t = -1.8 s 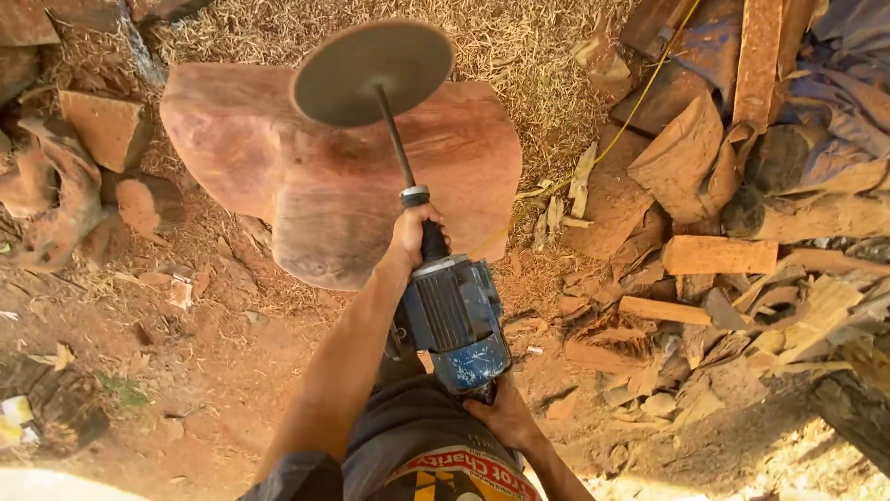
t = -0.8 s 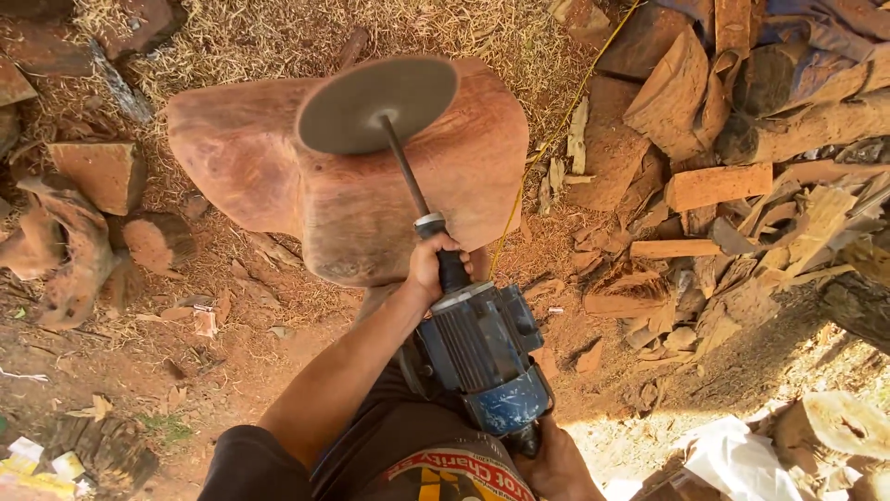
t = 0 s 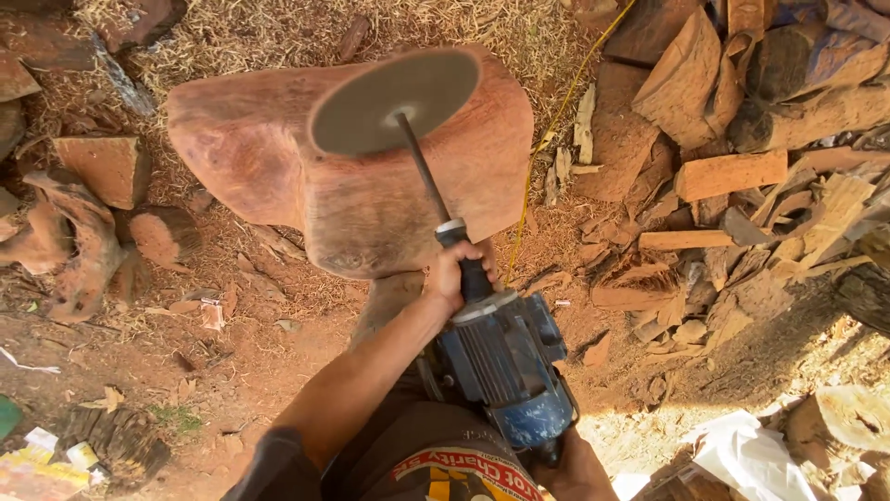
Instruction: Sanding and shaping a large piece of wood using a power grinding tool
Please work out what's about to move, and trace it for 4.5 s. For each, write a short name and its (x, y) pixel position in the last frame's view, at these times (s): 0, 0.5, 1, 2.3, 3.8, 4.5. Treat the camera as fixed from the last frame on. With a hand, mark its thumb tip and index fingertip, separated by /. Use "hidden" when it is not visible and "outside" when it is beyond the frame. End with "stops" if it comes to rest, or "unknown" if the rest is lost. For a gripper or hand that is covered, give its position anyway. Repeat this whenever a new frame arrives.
blue power grinder with sanding disc: (495, 338) (395, 257) (471, 224) (465, 224) (397, 263) (313, 236)
left hand: (480, 254)/(481, 261) (379, 177)/(379, 180) (487, 150)/(480, 152) (473, 145)/(467, 153) (367, 183)/(359, 187) (304, 156)/(298, 155)
right hand: (531, 466)/(536, 437) (445, 371)/(459, 332) (458, 350)/(475, 328) (465, 342)/(474, 331) (456, 374)/(463, 369) (338, 356)/(359, 348)

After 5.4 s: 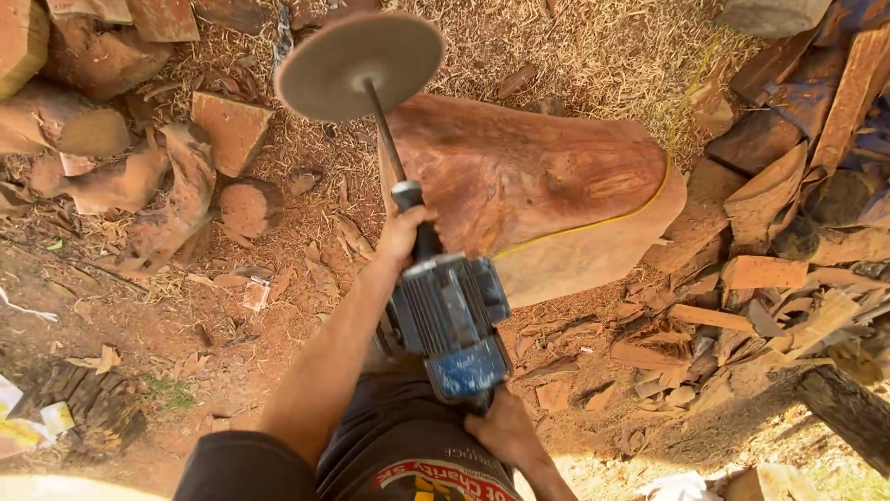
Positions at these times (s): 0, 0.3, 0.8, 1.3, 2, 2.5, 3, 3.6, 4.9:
blue power grinder with sanding disc: (442, 295) (452, 292) (424, 306) (405, 335) (477, 318) (505, 321) (537, 322) (551, 274) (489, 304)
left hand: (437, 217)/(430, 214) (443, 217)/(432, 209) (404, 229)/(400, 229) (380, 247)/(382, 245) (493, 217)/(489, 221) (513, 222)/(501, 224) (528, 229)/(516, 228) (547, 195)/(537, 195) (483, 213)/(480, 219)
right hand: (471, 424)/(479, 412) (482, 411)/(485, 401) (445, 428)/(476, 414) (442, 468)/(470, 447) (461, 469)/(492, 466) (518, 476)/(540, 473) (575, 459)/(589, 448) (581, 399)/(591, 393) (530, 458)/(538, 438)

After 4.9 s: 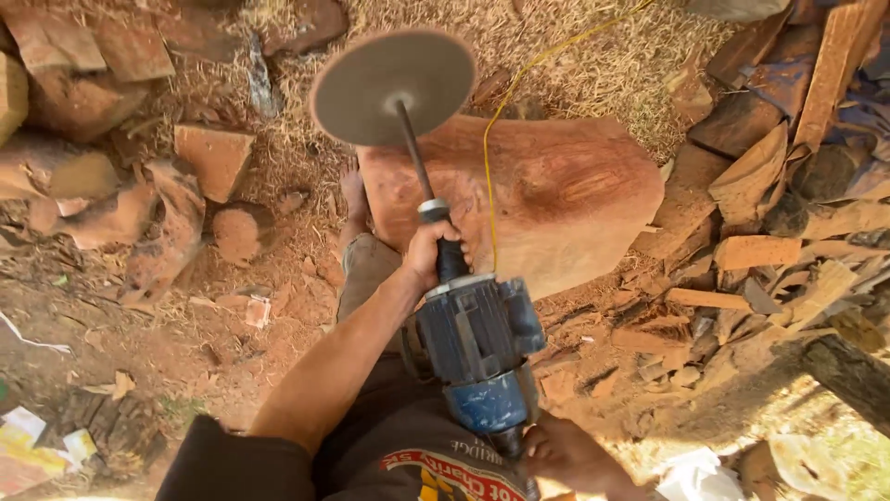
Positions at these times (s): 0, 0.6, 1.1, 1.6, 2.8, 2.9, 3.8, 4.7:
blue power grinder with sanding disc: (470, 323) (526, 354) (523, 329) (570, 275) (525, 292) (540, 298) (627, 314) (646, 380)
left hand: (457, 237)/(455, 242) (496, 294)/(493, 292) (507, 262)/(499, 265) (572, 206)/(561, 208) (522, 222)/(515, 224) (534, 231)/(526, 227) (604, 282)/(587, 284) (593, 420)/(590, 378)
right hand: (517, 467)/(526, 447) (562, 343)/(559, 319) (607, 373)/(576, 357) (583, 398)/(596, 359) (557, 404)/(586, 349) (574, 411)/(602, 357) (668, 338)/(670, 322) (727, 385)/(678, 382)

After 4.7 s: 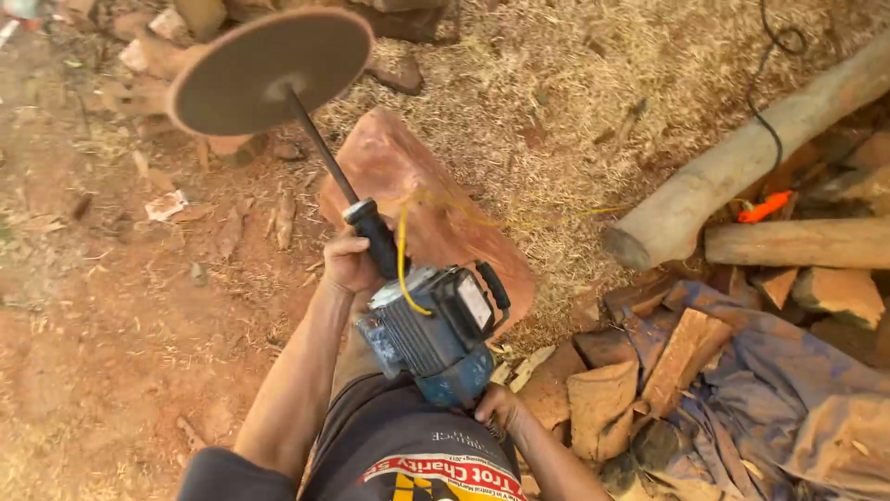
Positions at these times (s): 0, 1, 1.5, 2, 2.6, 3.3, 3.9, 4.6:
blue power grinder with sanding disc: (420, 313) (400, 336) (416, 339) (445, 341) (448, 280) (545, 319) (563, 285) (573, 224)
left hand: (364, 245)/(387, 224) (374, 261)/(397, 256) (398, 266)/(406, 264) (439, 266)/(436, 268) (444, 214)/(431, 227) (541, 262)/(535, 265) (546, 237)/(543, 237) (533, 175)/(522, 185)
right hand: (477, 413)/(441, 401) (444, 462)/(424, 457) (450, 291)/(451, 266) (430, 277)/(436, 256) (453, 371)/(469, 362) (576, 431)/(572, 420) (613, 380)/(604, 373) (663, 283)/(637, 258)

